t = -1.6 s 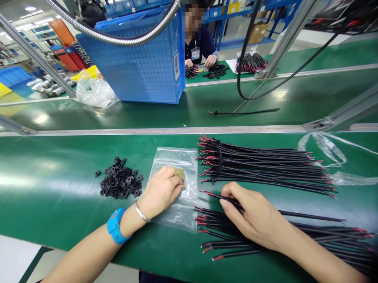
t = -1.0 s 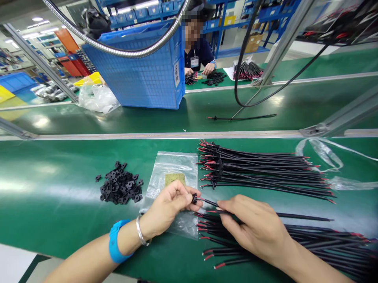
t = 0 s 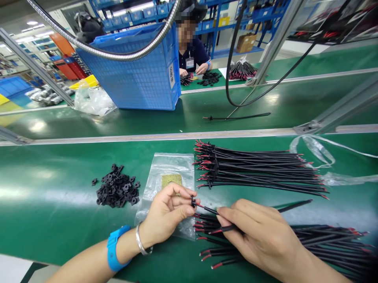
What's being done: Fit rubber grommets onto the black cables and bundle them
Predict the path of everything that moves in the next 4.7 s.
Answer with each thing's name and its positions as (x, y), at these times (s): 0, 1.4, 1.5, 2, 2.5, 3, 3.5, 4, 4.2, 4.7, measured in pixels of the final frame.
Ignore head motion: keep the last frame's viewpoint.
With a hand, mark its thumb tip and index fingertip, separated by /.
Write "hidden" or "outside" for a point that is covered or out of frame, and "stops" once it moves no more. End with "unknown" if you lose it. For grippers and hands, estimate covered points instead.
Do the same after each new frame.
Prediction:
black cable with red wire ends: (254, 215) (242, 220) (242, 221) (242, 220) (249, 210) (269, 171) hidden hidden hidden hidden
black cable with red wire ends: (272, 229) (256, 228) (255, 228) (253, 230) (263, 225) (288, 179) (303, 189) (266, 214) (255, 203) (257, 206)
black rubber grommet: (193, 202) (202, 226) (202, 228) (203, 223) (202, 211) (216, 164) hidden hidden hidden hidden
black rubber grommet: hidden hidden hidden hidden hidden hidden hidden hidden (129, 178) (137, 172)
left hand: (195, 211)/(187, 200) (206, 235)/(206, 224) (208, 235)/(207, 226) (214, 235)/(208, 221) (199, 213)/(198, 209) (146, 170)/(145, 163) (130, 176)/(130, 178) (128, 181)/(129, 183) (132, 181)/(133, 179) (139, 177)/(143, 172)
right hand: (227, 217)/(221, 220) (220, 230)/(209, 229) (218, 230)/(209, 233) (214, 223)/(212, 233) (220, 215)/(213, 215) (246, 163)/(240, 160) (238, 181)/(242, 164) (221, 204)/(219, 207) (223, 198)/(217, 192) (223, 197)/(214, 193)

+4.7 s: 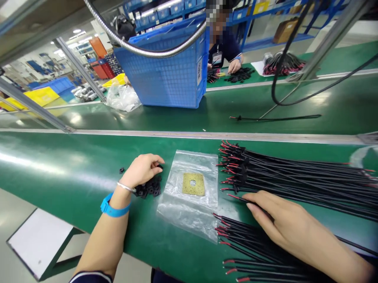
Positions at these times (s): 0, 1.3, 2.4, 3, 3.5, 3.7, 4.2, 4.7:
black cable with red wire ends: (301, 222) (304, 234) (302, 240) (301, 239) (332, 192) (317, 182) hidden hidden
black cable with red wire ends: hidden hidden hidden hidden hidden hidden (302, 242) (283, 226)
black rubber grommet: (160, 166) (219, 199) (231, 216) (230, 219) (244, 172) (244, 167) hidden hidden
left hand: (162, 170)/(165, 166) (225, 210)/(211, 198) (237, 235)/(236, 205) (222, 218)/(228, 206) (202, 187)/(200, 174) (169, 165)/(168, 160) (151, 168)/(155, 168) (148, 168)/(149, 169)
right hand: (254, 204)/(242, 198) (250, 215)/(238, 207) (241, 221)/(237, 226) (240, 222)/(232, 220) (284, 187)/(275, 178) (280, 173)/(272, 167) (255, 226)/(250, 228) (249, 218)/(248, 218)

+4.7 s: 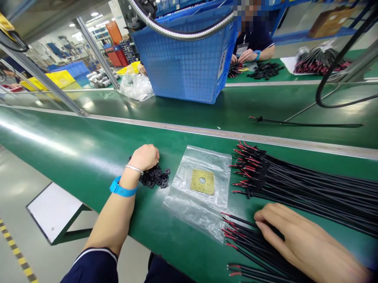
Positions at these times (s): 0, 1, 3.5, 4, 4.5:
black cable with red wire ends: (298, 238) (323, 242) hidden hidden (303, 254)
left hand: (156, 159)/(157, 160) (208, 182)/(214, 183) unknown
right hand: (259, 224)/(257, 224) (262, 215)/(264, 219) unknown

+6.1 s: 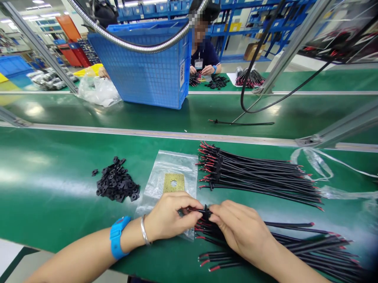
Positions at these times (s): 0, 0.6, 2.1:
black cable with red wire ends: (251, 221) (261, 177) hidden
black rubber grommet: (206, 212) (218, 167) hidden
left hand: (199, 214)/(203, 209) (166, 177)/(166, 169) (155, 165)/(155, 160)
right hand: (214, 214)/(209, 214) (243, 175)/(237, 170) (228, 202)/(226, 204)

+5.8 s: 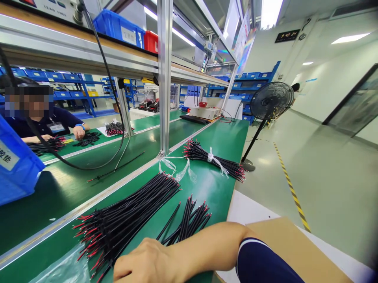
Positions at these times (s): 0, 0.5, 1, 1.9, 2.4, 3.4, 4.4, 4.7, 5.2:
black cable with red wire ends: hidden hidden (153, 262) (150, 269) (155, 278) (158, 256) (153, 226) stops
black cable with red wire ends: hidden hidden hidden (153, 275) (154, 282) (156, 270) (147, 260) (152, 257) (148, 260)
black rubber grommet: hidden hidden outside outside outside outside (113, 271) stops

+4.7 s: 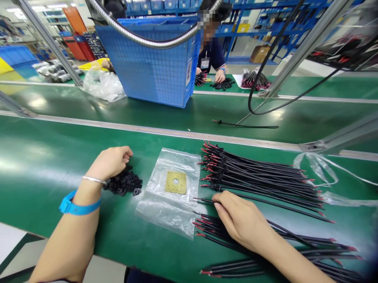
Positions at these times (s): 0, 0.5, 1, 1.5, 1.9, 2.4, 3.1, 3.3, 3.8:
black cable with red wire ends: (263, 219) (259, 217) (260, 215) (261, 215) (262, 215) (269, 223) (270, 229) (270, 229) (266, 227)
black rubber grommet: hidden (179, 185) (185, 182) (189, 186) (193, 190) (200, 203) (209, 211) stops
left hand: (126, 160)/(133, 158) (182, 187)/(179, 182) (180, 183)/(183, 184) (185, 190)/(188, 192) (196, 191)/(186, 193) (206, 214)/(201, 200) (213, 224)/(210, 205) (204, 214)/(205, 195) (199, 211)/(205, 200)
right hand: (219, 203)/(213, 202) (218, 205)/(212, 202) (221, 203)/(215, 201) (222, 202)/(216, 198) (222, 202)/(216, 199) (221, 214)/(215, 210) (219, 216)/(212, 217) (220, 215)/(213, 214) (216, 215)/(208, 213)

